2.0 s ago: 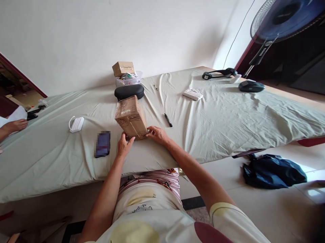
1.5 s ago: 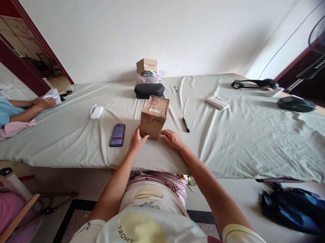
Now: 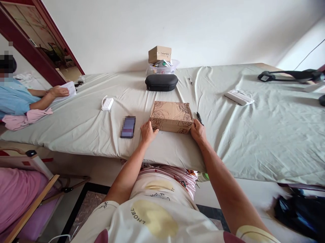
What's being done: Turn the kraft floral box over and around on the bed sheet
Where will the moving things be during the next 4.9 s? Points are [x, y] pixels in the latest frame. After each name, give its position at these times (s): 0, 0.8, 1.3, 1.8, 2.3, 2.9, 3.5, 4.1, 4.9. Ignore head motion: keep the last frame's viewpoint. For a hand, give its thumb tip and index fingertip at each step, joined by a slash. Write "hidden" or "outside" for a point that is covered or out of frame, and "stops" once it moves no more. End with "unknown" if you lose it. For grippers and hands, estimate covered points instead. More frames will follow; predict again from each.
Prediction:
left hand: [158, 128]/[152, 121] [154, 124]/[150, 121] [155, 125]/[151, 117] [154, 126]/[152, 124] [153, 128]/[151, 126] [152, 125]/[150, 125] [154, 125]/[153, 119] [152, 124]/[148, 116] [153, 127]/[151, 124]
right hand: [189, 120]/[188, 123] [182, 124]/[187, 114] [194, 121]/[197, 114] [179, 127]/[189, 127] [182, 130]/[187, 128] [183, 127]/[186, 124] [194, 122]/[190, 121] [187, 124]/[189, 124] [180, 131]/[183, 131]

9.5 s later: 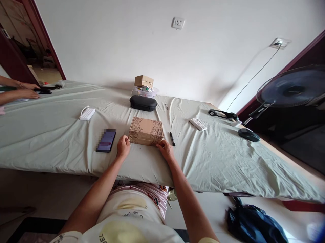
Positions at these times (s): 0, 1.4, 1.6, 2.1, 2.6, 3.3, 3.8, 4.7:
left hand: [127, 141]/[129, 140] [142, 145]/[138, 133] [142, 145]/[137, 133] [142, 146]/[135, 131] [140, 147]/[136, 131] stops
right hand: [157, 145]/[161, 147] [160, 144]/[163, 135] [158, 145]/[160, 137] [154, 148]/[158, 147] [153, 149]/[157, 149] [153, 149]/[156, 150] stops

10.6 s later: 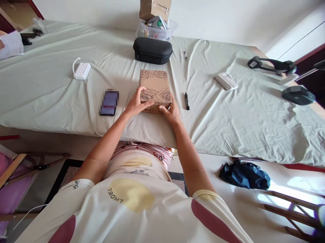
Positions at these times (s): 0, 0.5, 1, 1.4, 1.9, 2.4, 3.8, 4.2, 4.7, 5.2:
kraft floral cardboard box: [155, 90] [152, 86] [159, 86] [156, 86] [156, 90] [156, 88] [153, 94] [152, 92] [152, 90] [163, 88]
left hand: [152, 104]/[147, 88] [137, 98]/[138, 88] [142, 100]/[142, 99] [142, 100]/[140, 103] [133, 95]/[136, 98] [131, 92]/[133, 94] [153, 109]/[151, 97] [151, 107]/[147, 97] [143, 103]/[141, 92] [151, 106]/[147, 95]
right hand: [159, 106]/[166, 92] [159, 107]/[160, 102] [153, 113]/[157, 110] [155, 110]/[159, 111] [172, 100]/[174, 95] [178, 99]/[180, 95] [170, 101]/[174, 93] [170, 100]/[169, 101] [173, 99]/[169, 99] [172, 101]/[173, 97]

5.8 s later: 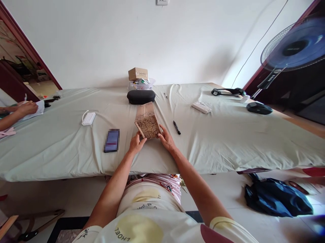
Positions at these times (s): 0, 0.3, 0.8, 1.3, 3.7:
left hand: [146, 138]/[143, 132] [147, 140]/[145, 137] [141, 133]/[136, 127] [136, 131]/[136, 129] [150, 143]/[135, 126]
right hand: [157, 134]/[159, 125] [158, 134]/[160, 125] [161, 132]/[162, 125] [156, 137]/[158, 129] [154, 139]/[151, 135]

